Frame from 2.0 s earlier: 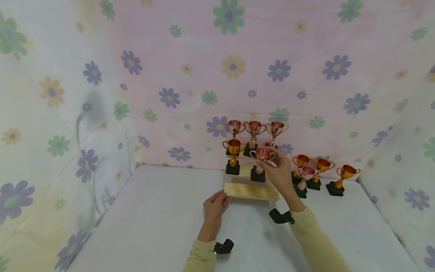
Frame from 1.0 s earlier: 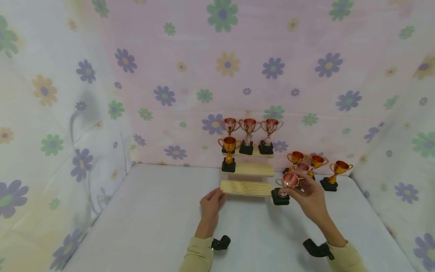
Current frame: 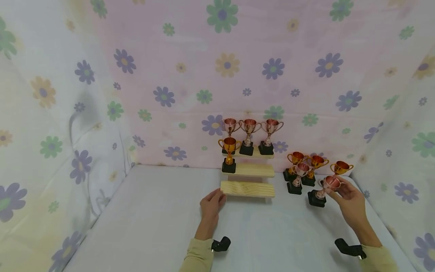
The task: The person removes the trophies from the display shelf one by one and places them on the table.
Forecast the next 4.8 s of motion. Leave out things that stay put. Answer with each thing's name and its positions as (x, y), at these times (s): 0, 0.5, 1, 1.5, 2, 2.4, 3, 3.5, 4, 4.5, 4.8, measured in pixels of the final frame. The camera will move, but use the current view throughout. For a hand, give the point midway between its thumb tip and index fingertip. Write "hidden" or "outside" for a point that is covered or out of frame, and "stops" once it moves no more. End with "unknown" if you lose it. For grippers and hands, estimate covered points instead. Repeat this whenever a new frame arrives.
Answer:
rose-gold trophy: (324, 191) (319, 184) stops
right hand: (324, 181) (320, 174) (319, 172) (319, 174) (318, 182) (316, 205) (280, 207) (250, 168) (235, 146) (224, 145) (224, 146)

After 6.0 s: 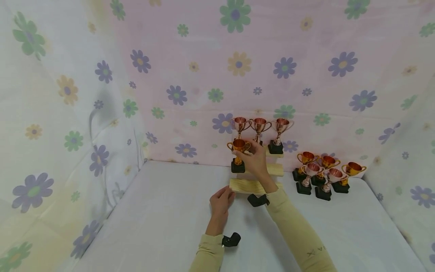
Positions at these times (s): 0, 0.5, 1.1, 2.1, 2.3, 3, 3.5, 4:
gold trophy: (239, 156) (250, 164) (272, 176) (335, 200) (352, 200) (354, 192) stops
right hand: (233, 145) (246, 155) (272, 166) (336, 189) (351, 189) (353, 181) stops

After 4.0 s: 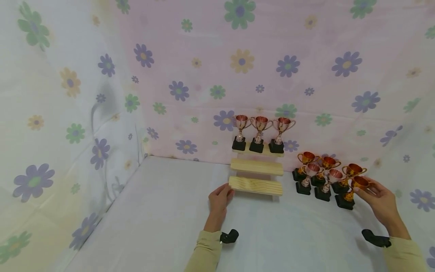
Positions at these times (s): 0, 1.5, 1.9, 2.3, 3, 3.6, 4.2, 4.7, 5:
rose-gold trophy: (240, 132) (240, 132) (240, 132) (240, 132) (240, 132) (240, 132) (240, 132) (226, 141) (216, 152)
left hand: (225, 185) (220, 187) (209, 187) (216, 171) (226, 129) (235, 120) (236, 120) (221, 131) (213, 143)
right hand: (351, 182) (339, 212) (282, 204) (279, 190) stops

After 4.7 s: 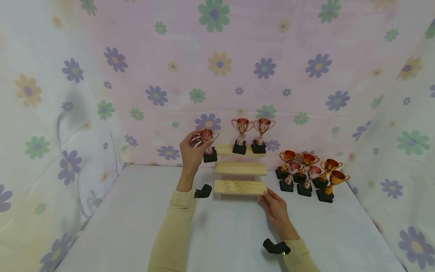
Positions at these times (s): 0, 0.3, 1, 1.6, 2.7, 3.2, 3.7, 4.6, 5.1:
rose-gold trophy: (208, 145) (199, 157) (200, 163) stops
left hand: (203, 135) (195, 148) (198, 155) (197, 153) (182, 151) (205, 144) (224, 129) (239, 123) (232, 129)

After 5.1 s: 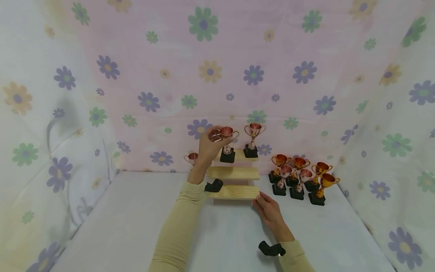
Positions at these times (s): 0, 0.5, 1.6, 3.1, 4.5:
rose-gold trophy: (227, 144) (197, 167) (175, 168) stops
left hand: (223, 134) (190, 157) (170, 159) (164, 159) (247, 126)

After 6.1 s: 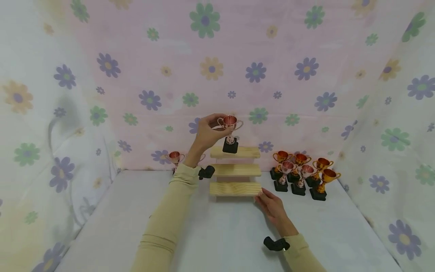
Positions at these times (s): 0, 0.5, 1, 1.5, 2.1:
rose-gold trophy: (230, 134) (198, 139) (168, 150) (158, 164) (156, 166)
left hand: (226, 124) (191, 126) (159, 141) (149, 155) (148, 157)

